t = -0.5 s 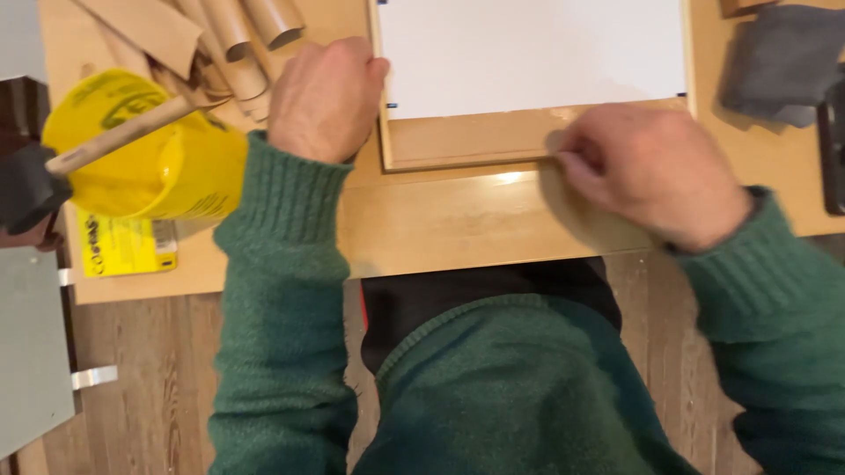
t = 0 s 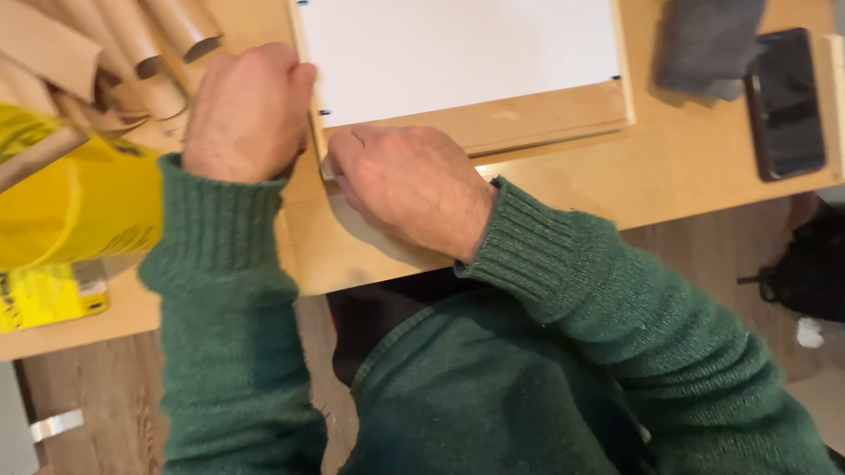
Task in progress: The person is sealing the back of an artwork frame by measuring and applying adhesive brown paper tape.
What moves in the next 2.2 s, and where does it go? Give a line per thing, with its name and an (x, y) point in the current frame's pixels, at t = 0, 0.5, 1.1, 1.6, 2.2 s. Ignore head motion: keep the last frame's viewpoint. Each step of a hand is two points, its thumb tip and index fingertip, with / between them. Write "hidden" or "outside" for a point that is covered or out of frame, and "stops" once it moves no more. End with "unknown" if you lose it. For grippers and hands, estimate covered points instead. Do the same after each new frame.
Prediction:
dark gray cloth: (708, 45) (708, 45) (697, 37) (600, 100) (301, 130)
left hand: (310, 65)/(292, 84) (310, 64)/(296, 102) (309, 64)/(292, 96) (301, 68)/(283, 88) (303, 70)/(288, 85)
right hand: (338, 174)/(361, 159) (632, 126)/(650, 114) (692, 43)/(724, 5) (586, 76)/(621, 54) (308, 156)/(322, 100)

